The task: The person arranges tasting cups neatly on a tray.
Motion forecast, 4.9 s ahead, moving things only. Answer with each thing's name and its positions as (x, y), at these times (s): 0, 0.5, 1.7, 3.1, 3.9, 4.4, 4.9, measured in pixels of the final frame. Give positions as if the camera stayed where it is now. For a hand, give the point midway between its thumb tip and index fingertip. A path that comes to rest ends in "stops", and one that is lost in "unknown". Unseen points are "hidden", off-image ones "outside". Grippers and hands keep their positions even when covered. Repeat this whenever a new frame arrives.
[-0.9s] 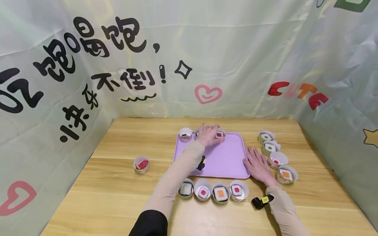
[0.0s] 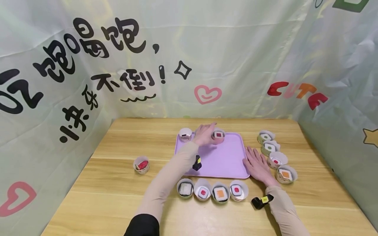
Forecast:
paper cup with red-topped sushi: (141, 165) (141, 165) (141, 165) (141, 165) (141, 165) (142, 162) (144, 157)
left hand: (223, 131) (211, 122) (166, 139) (147, 165) (148, 168) (147, 162) (148, 155)

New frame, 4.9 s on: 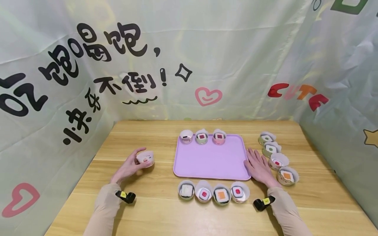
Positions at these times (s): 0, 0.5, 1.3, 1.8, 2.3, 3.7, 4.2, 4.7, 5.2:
paper cup with red-topped sushi: (145, 159) (147, 154) (159, 149) (178, 148) (193, 145) (228, 140) (233, 146) (232, 150) (235, 148)
left hand: (149, 157) (153, 152) (163, 145) (185, 148) (203, 149) (235, 141) (239, 146) (238, 148) (243, 148)

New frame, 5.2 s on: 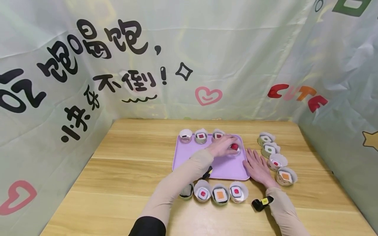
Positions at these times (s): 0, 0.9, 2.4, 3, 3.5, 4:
paper cup with red-topped sushi: (234, 148) (234, 141) (234, 139) stops
left hand: (243, 148) (240, 137) (237, 133) (224, 130) (182, 140) (178, 153)

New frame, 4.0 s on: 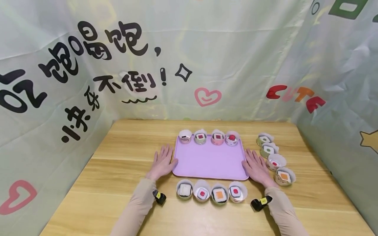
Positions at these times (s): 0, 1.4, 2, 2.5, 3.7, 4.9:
paper cup with green-centered sushi: (265, 140) (265, 140) (265, 140) (265, 140) (262, 137) (261, 132)
right hand: (248, 157) (250, 140) (267, 128) (268, 131) (265, 139) (262, 132)

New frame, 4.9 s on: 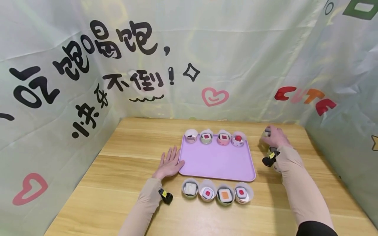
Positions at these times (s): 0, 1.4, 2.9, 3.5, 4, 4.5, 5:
paper cup with green-centered sushi: (269, 134) (232, 131) (196, 143) (193, 146) stops
right hand: (269, 134) (230, 131) (196, 140) (192, 145) (192, 147) (191, 151) (194, 148)

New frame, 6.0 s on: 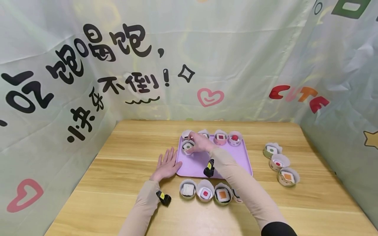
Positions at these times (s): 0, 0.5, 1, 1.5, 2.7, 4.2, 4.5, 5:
right hand: (190, 147) (190, 146) (189, 144) (189, 144) (198, 138) (249, 133) (258, 134) (270, 141)

